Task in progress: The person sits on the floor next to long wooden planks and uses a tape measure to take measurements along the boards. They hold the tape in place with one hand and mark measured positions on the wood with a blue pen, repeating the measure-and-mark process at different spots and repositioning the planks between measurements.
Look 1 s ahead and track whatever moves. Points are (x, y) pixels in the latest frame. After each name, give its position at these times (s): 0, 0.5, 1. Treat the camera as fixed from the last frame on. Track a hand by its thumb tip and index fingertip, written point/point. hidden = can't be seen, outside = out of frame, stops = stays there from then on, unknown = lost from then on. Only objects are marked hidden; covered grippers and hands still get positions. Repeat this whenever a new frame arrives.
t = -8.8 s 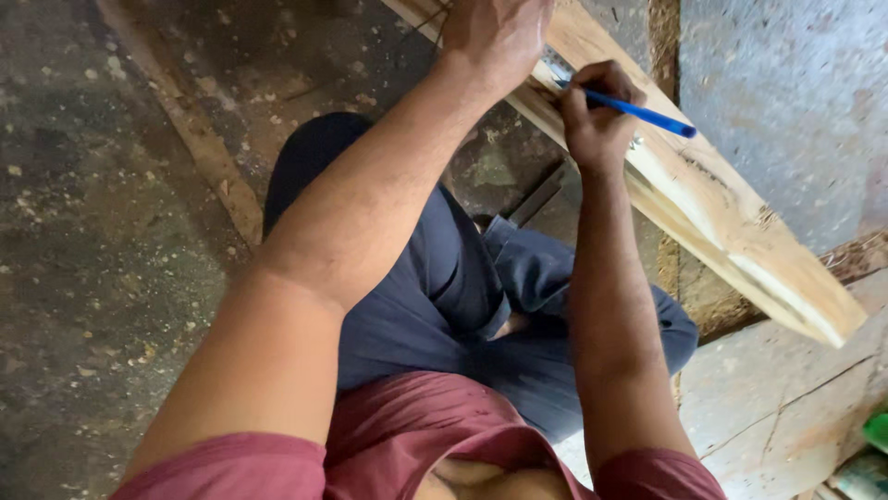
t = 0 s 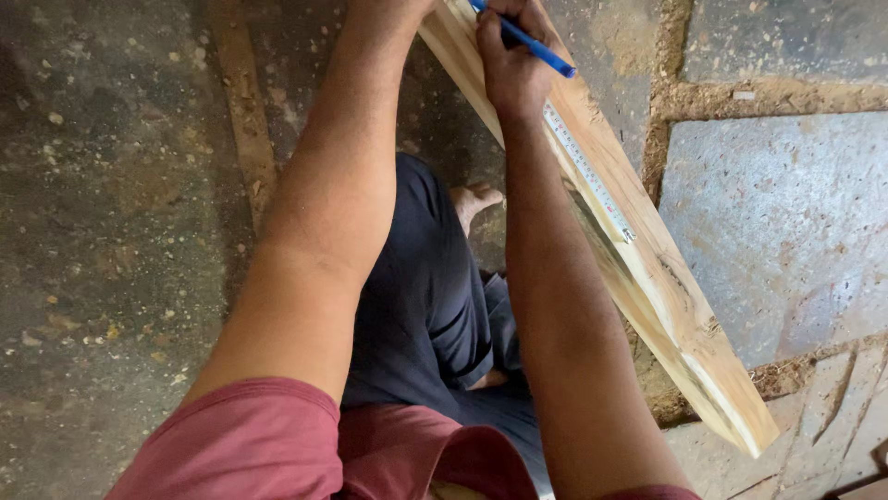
blue pen: (527, 40) (529, 41) (610, 188)
right hand: outside outside (599, 146)/(586, 144)

